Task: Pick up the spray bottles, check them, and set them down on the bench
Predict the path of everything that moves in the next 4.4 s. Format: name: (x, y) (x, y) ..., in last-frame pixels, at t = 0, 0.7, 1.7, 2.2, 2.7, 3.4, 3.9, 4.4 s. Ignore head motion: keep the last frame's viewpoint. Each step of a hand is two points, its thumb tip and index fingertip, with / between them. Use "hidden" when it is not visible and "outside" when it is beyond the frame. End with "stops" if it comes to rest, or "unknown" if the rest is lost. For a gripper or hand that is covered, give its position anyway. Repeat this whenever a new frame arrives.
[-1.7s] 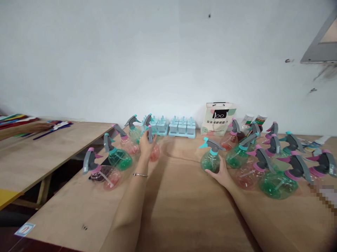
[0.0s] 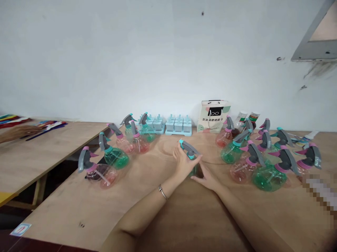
green spray bottle with teal and grey trigger: (192, 162) (187, 157) (183, 170) (183, 172) (185, 169) (184, 174) (182, 169) (146, 153)
pink spray bottle with pink and grey trigger: (244, 168) hidden (208, 161) stops
left hand: (200, 156)/(182, 139) (184, 143)/(182, 136) (188, 144)/(187, 145) (190, 146)/(189, 147) (188, 143)/(189, 145) (193, 147)/(192, 150) (194, 149)/(190, 152) (152, 135)/(148, 134)

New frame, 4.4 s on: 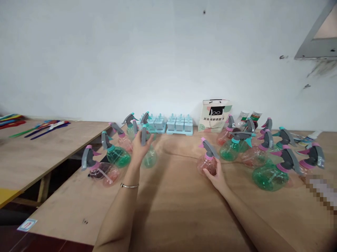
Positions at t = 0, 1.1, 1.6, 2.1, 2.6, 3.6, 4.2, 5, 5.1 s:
green spray bottle with teal and grey trigger: (148, 152) (134, 154) stops
pink spray bottle with pink and grey trigger: (208, 161) (203, 162) (194, 165) (193, 171) (186, 177) (185, 171) (182, 167) stops
green spray bottle with teal and grey trigger: (232, 147) (232, 147) (234, 149) (233, 148) (214, 160) (212, 161) stops
left hand: (154, 134)/(149, 133) (185, 161)/(174, 143) (200, 161)/(192, 146) (196, 153)/(194, 147) (194, 154)/(194, 153) (190, 152)/(192, 150) (188, 148)/(189, 141) (185, 146)/(185, 148) (186, 146)/(185, 147)
right hand: (204, 168)/(212, 157) (199, 172)/(206, 157) (222, 157)/(238, 151) (222, 151)/(240, 147) (208, 167)/(220, 155) (206, 169)/(216, 156) stops

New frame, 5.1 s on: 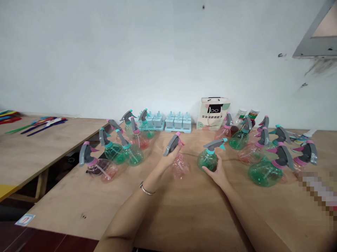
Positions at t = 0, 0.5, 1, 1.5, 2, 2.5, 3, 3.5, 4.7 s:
pink spray bottle with pink and grey trigger: (179, 162) (130, 173) (120, 170) stops
green spray bottle with teal and grey trigger: (209, 157) (208, 158) (209, 157) (203, 158) (194, 164) (184, 163) (183, 163) (183, 165) (189, 167)
pink spray bottle with pink and grey trigger: (224, 131) (224, 131) (224, 131) (224, 131) (224, 131) (225, 131) (215, 139) (210, 149) (208, 150)
left hand: (183, 143)/(183, 144) (132, 157)/(130, 153) (118, 155)/(101, 151) (153, 168)/(137, 157) (203, 160)/(201, 144) (195, 155)/(199, 146) (192, 146)/(195, 143) (190, 146)/(194, 145) (192, 145)/(193, 148)
right hand: (203, 166)/(213, 153) (203, 166)/(213, 153) (203, 166)/(213, 154) (200, 168)/(208, 152) (203, 166)/(202, 156) (215, 135)/(232, 129) (211, 145)/(223, 137) (206, 158)/(215, 146) (204, 161)/(212, 148)

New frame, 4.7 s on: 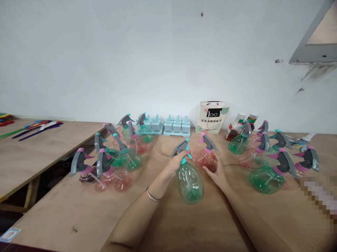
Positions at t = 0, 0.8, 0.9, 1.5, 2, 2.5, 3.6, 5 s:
green spray bottle with teal and grey trigger: (189, 176) (186, 171) (182, 165) (168, 153) (160, 135) (159, 129) stops
pink spray bottle with pink and grey trigger: (208, 156) (207, 156) (207, 156) (207, 156) (207, 156) (207, 156) (189, 168) (187, 170)
green spray bottle with pink and grey trigger: (270, 177) (270, 177) (270, 177) (270, 177) (270, 177) (270, 177) (268, 177) (216, 162)
left hand: (191, 151)/(192, 154) (189, 148)/(190, 149) (188, 147)/(188, 146) (172, 142)/(168, 135) (166, 139)/(154, 134) (165, 132)/(152, 131) (193, 151)/(192, 144) (194, 143)/(193, 147)
right hand: (204, 166)/(212, 153) (203, 166)/(212, 153) (203, 166)/(212, 153) (203, 166)/(212, 153) (203, 166)/(212, 153) (203, 166)/(212, 154) (263, 168)/(297, 172) (211, 167)/(222, 157)

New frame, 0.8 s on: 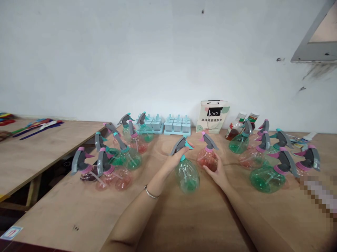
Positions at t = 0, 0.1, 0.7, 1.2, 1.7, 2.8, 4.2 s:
green spray bottle with teal and grey trigger: (187, 170) (182, 164) (168, 152) (160, 134) (159, 128) stops
pink spray bottle with pink and grey trigger: (208, 155) (208, 156) (208, 155) (208, 155) (208, 155) (190, 167) (188, 169)
green spray bottle with pink and grey trigger: (271, 176) (271, 176) (271, 176) (271, 176) (271, 176) (269, 176) (217, 161)
left hand: (189, 147)/(191, 148) (189, 147)/(188, 145) (173, 142)/(168, 134) (166, 138)/(154, 133) (166, 132)/(152, 131) (194, 150)/(193, 144) (195, 142)/(194, 146)
right hand: (204, 165)/(213, 152) (204, 165)/(213, 152) (204, 165)/(213, 152) (204, 165)/(212, 152) (204, 165)/(212, 153) (264, 167)/(298, 172) (211, 166)/(223, 156)

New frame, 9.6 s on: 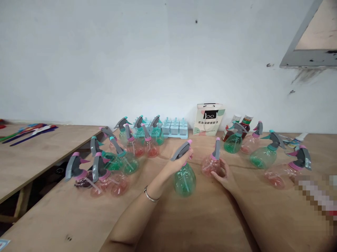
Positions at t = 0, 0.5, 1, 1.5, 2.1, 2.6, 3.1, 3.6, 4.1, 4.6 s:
green spray bottle with pink and grey trigger: (184, 174) (186, 173) (176, 165) (151, 172) (138, 167) (167, 163) (180, 175) (146, 164) (145, 160) (145, 160)
pink spray bottle with pink and grey trigger: (212, 163) (212, 163) (212, 163) (212, 163) (212, 162) (212, 163) (212, 163) (212, 162) (202, 170) (188, 181)
left hand: (196, 151)/(195, 148) (198, 151)/(196, 147) (188, 147)/(185, 146) (152, 146)/(155, 149) (145, 140)/(141, 148) (154, 149)/(154, 150) (183, 185)/(185, 167) (153, 167)/(142, 157) (161, 169)/(149, 158) (198, 170)/(191, 153)
right hand: (211, 171)/(216, 158) (212, 171)/(216, 158) (211, 171)/(216, 158) (211, 171)/(216, 158) (212, 171)/(217, 158) (212, 171)/(216, 158) (212, 170)/(217, 158) (211, 170)/(216, 157) (202, 179)/(204, 162) (242, 159)/(244, 153)

